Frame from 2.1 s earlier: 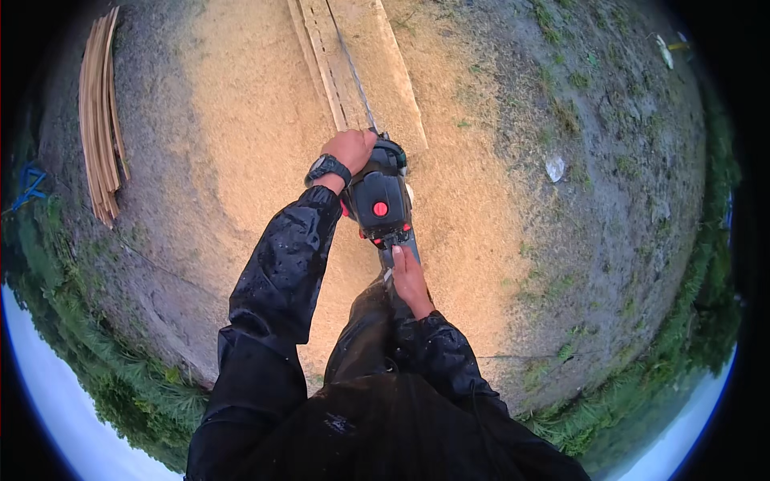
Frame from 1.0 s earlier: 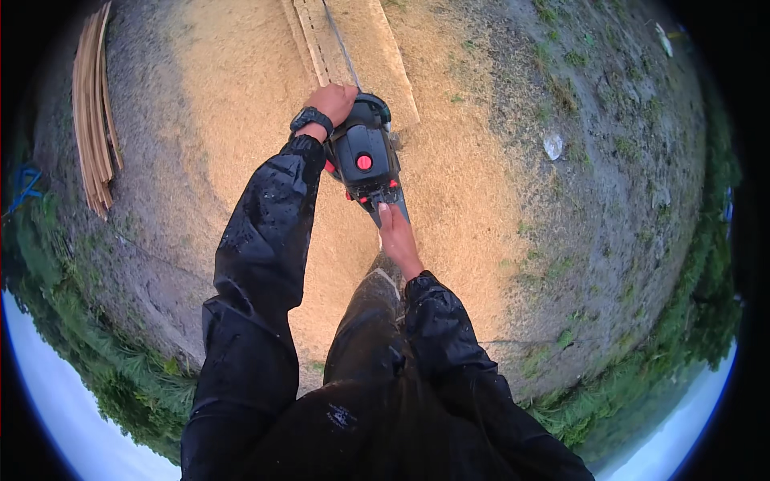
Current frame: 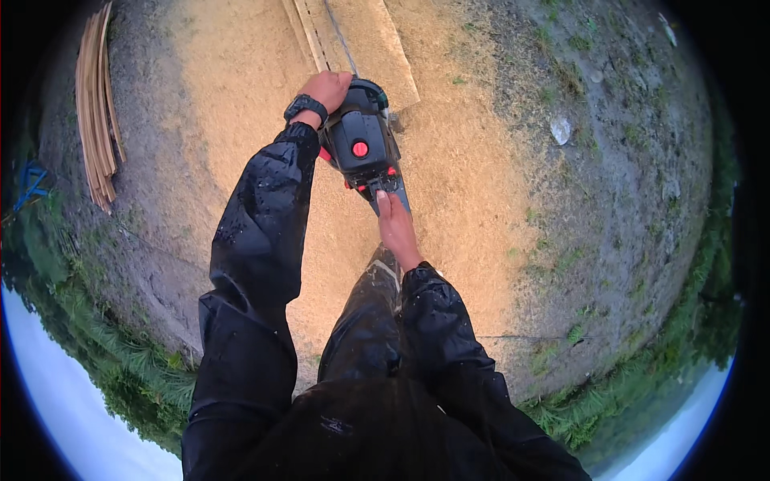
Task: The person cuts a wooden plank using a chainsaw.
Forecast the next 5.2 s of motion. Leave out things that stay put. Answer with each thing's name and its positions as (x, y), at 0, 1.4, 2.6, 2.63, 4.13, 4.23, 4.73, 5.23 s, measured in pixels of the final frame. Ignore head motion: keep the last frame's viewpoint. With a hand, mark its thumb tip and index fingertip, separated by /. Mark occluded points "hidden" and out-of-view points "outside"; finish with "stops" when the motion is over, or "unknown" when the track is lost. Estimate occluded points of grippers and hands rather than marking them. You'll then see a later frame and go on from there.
black and red chainsaw: (360, 135) (396, 250) (396, 256) (399, 261) (398, 293) (400, 291) (408, 306) (443, 170)
left hand: (344, 79)/(340, 80) (383, 195)/(375, 199) (382, 202)/(378, 201) (386, 208)/(382, 206) (386, 232)/(380, 229) (387, 235)/(382, 231) (370, 259)/(363, 252) (325, 154)/(354, 179)
right hand: (383, 189)/(384, 192) (415, 302)/(414, 295) (417, 308)/(415, 302) (419, 313)/(417, 307) (419, 359)/(420, 357) (421, 363)/(422, 359) (475, 368)/(478, 360) (557, 174)/(550, 178)

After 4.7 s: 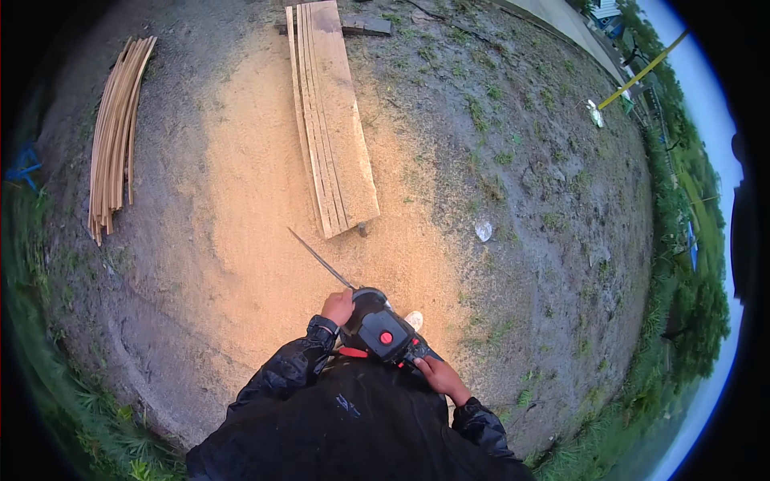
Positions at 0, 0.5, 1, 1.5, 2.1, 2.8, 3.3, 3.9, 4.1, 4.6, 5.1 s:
black and red chainsaw: (377, 325) (396, 247) (397, 129) (372, 76) (420, 75) (489, 113) (474, 212) (315, 329) (292, 335) (323, 329) (341, 345)
left hand: (354, 299)/(349, 296) (342, 236)/(355, 250) (341, 150)/(361, 154) (345, 116)/(361, 110) (455, 115)/(452, 100) (531, 131)/(519, 119) (518, 242)/(512, 226) (298, 382)/(313, 376) (257, 367)/(274, 368) (265, 333)/(281, 344) (267, 349)/(288, 359)
right hand: (420, 357)/(422, 361) (447, 245)/(450, 250) (440, 106)/(445, 114) (391, 42)/(397, 46) (391, 41)/(383, 47) (452, 100)/(435, 108) (428, 187)/(415, 187) (328, 282)/(335, 269) (327, 301)/(339, 291) (379, 328)/(389, 319) (408, 343)/(413, 328)

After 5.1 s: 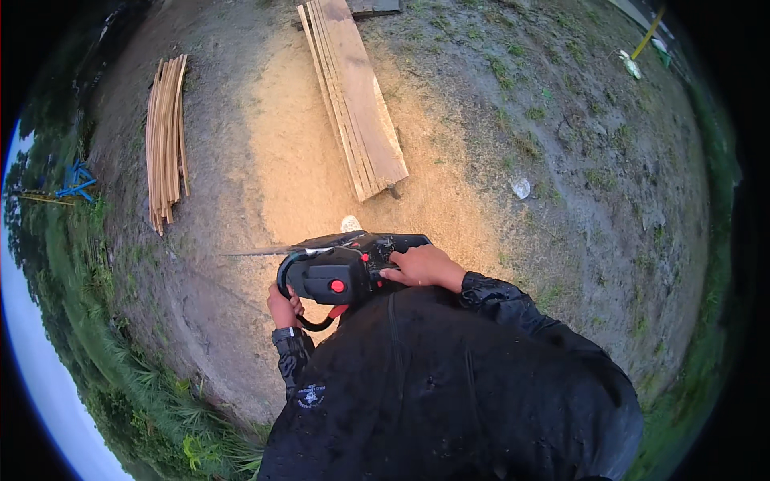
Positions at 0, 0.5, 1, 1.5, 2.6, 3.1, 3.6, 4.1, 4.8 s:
black and red chainsaw: (330, 274) (344, 252) (349, 291) (346, 339) (416, 370) (412, 352) (408, 343) (409, 325) (412, 318)
left hand: (273, 280)/(289, 289) (278, 244)/(297, 259) (304, 279)/(315, 291) (311, 325)/(320, 336) (400, 338)/(397, 339) (402, 320)/(400, 327) (399, 310)/(398, 317) (400, 293)/(398, 301) (404, 287)/(401, 295)
right hand: (385, 270)/(400, 261) (405, 263)/(418, 255) (395, 300)/(411, 299) (382, 348)/(398, 344) (434, 400)/(436, 395) (426, 382)/(428, 381) (420, 374)/(421, 374) (419, 356)/(420, 356) (423, 347)/(423, 346)

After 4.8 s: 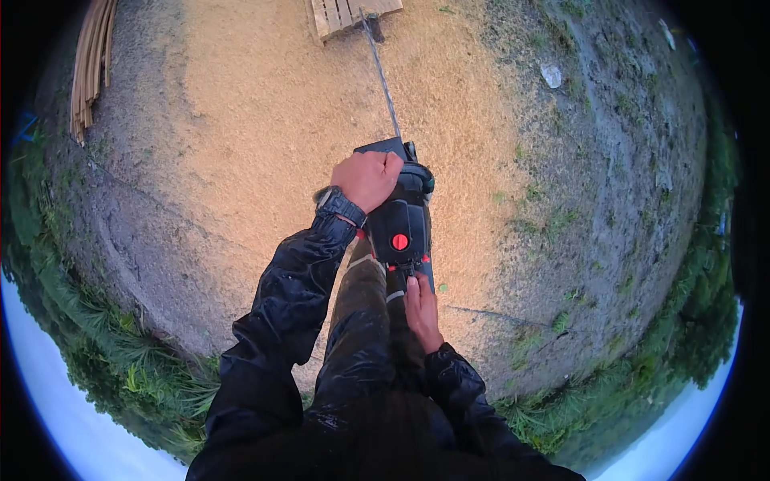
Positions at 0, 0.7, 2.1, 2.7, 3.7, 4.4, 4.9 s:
black and red chainsaw: (399, 220) (398, 216) (398, 215) (398, 208) (391, 181) (386, 160) (383, 147)
left hand: (395, 152)/(384, 171) (396, 150)/(384, 168) (396, 149)/(385, 166) (392, 145)/(385, 154) (387, 113)/(377, 126) (384, 90)/(371, 106) (384, 75)/(370, 91)

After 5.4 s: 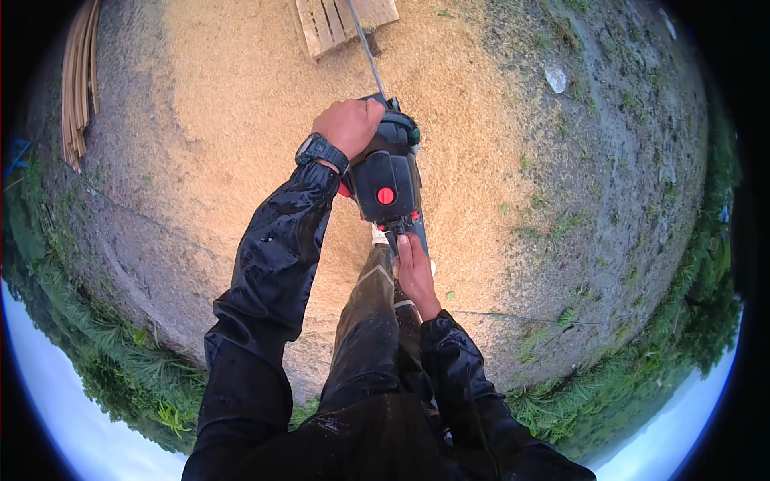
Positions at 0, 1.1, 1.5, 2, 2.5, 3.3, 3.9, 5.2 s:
black and red chainsaw: (385, 177) (373, 143) (369, 130) (364, 112) (361, 95) (354, 68) (351, 47) (341, 9)
left hand: (373, 104)/(363, 116) (359, 72)/(350, 79) (357, 56)/(347, 68) (355, 34)/(344, 54) (352, 18)/(341, 39) (343, 4)/(332, 17) outside outside
right hand: (404, 237)/(401, 236) (394, 205)/(390, 208) (389, 192)/(387, 196) (385, 175)/(380, 180) (381, 159)/(378, 166) (376, 128)/(372, 139) (371, 104)/(367, 117) (362, 65)/(360, 78)

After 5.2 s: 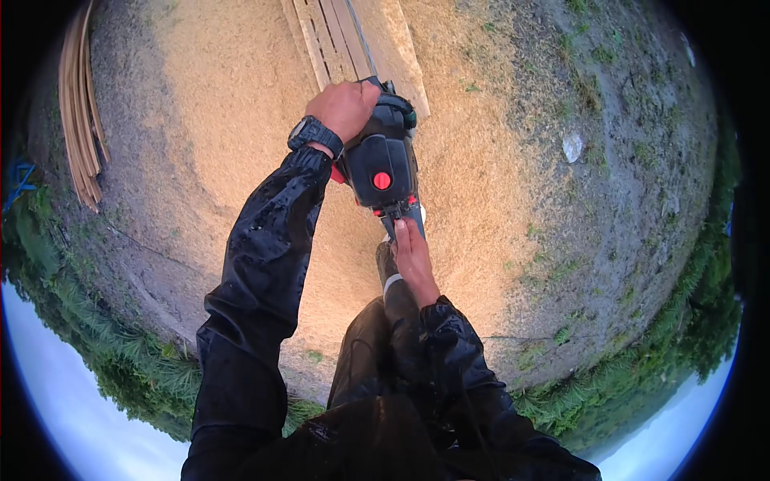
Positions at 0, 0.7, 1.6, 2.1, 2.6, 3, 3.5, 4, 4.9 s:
black and red chainsaw: (380, 160) (372, 134) (361, 100) (355, 82) (348, 62) (343, 51) (338, 33) (335, 19) outside
left hand: (372, 85)/(360, 95) (358, 63)/(349, 72) (343, 33)/(339, 39) (347, 10)/(335, 24) outside/(327, 5) outside outside outside outside
right hand: (401, 221)/(397, 219) (393, 199)/(389, 200) (384, 165)/(379, 171) (380, 148)/(374, 155) (375, 129)/(370, 137) (369, 116)/(365, 126) (365, 96)/(359, 106) (358, 74)/(355, 88) (349, 45)/(347, 60)

